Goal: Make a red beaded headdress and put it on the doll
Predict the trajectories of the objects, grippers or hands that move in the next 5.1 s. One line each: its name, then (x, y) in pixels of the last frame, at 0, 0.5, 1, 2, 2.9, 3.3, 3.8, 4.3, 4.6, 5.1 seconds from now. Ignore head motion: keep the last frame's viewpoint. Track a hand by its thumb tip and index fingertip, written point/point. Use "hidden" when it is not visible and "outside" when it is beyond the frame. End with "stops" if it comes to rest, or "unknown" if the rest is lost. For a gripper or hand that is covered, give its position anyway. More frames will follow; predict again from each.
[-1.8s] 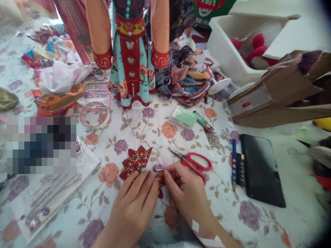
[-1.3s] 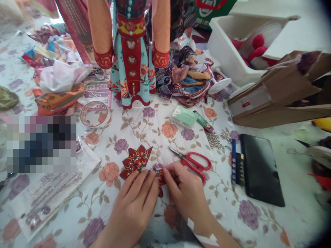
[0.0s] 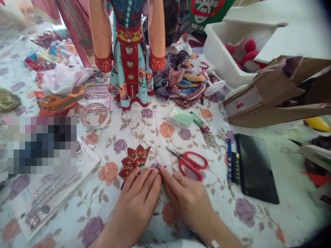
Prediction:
red beaded flower-shaped headdress: (139, 163) (139, 163) (140, 165) (143, 176) (145, 181) (141, 181) stops
left hand: (157, 192)/(162, 177) (156, 192)/(160, 176) (157, 191)/(157, 174) (131, 179)/(135, 171) (142, 162)/(153, 152) (136, 158)/(142, 148) (132, 157)/(138, 147) (137, 164)/(144, 152) (124, 156)/(130, 145) (134, 160)/(140, 148)
right hand: (169, 180)/(161, 167) (166, 180)/(159, 168) (167, 180)/(160, 167) (164, 170)/(165, 174) (166, 169)/(164, 171) (168, 172)/(165, 175) stops

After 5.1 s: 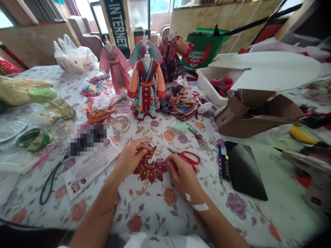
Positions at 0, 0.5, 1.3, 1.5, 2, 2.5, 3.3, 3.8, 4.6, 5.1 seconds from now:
left hand: (146, 149)/(150, 142) (161, 161)/(167, 152) (159, 160)/(163, 150) (159, 161)/(163, 150) (160, 161)/(164, 151) (160, 161)/(164, 152) (159, 161)/(164, 152) (158, 161)/(163, 151) (159, 162)/(162, 149) (158, 162)/(161, 150)

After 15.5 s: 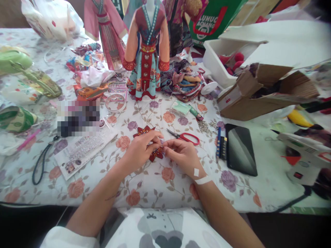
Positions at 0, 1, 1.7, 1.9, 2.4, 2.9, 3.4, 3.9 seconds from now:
left hand: (158, 143)/(164, 139) (158, 143)/(163, 139) (158, 143)/(164, 139) (159, 143)/(164, 139) (158, 143)/(164, 139) (156, 142)/(162, 142) (159, 147)/(162, 149) (159, 148)/(160, 151)

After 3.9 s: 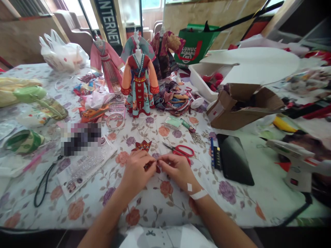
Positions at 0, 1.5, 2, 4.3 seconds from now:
left hand: (154, 162)/(156, 164) (137, 159)/(139, 163) (147, 157)/(150, 159) (135, 154)/(150, 145)
right hand: (159, 161)/(155, 161) (165, 155)/(162, 158) (174, 151)/(170, 153) (201, 190)/(196, 183)

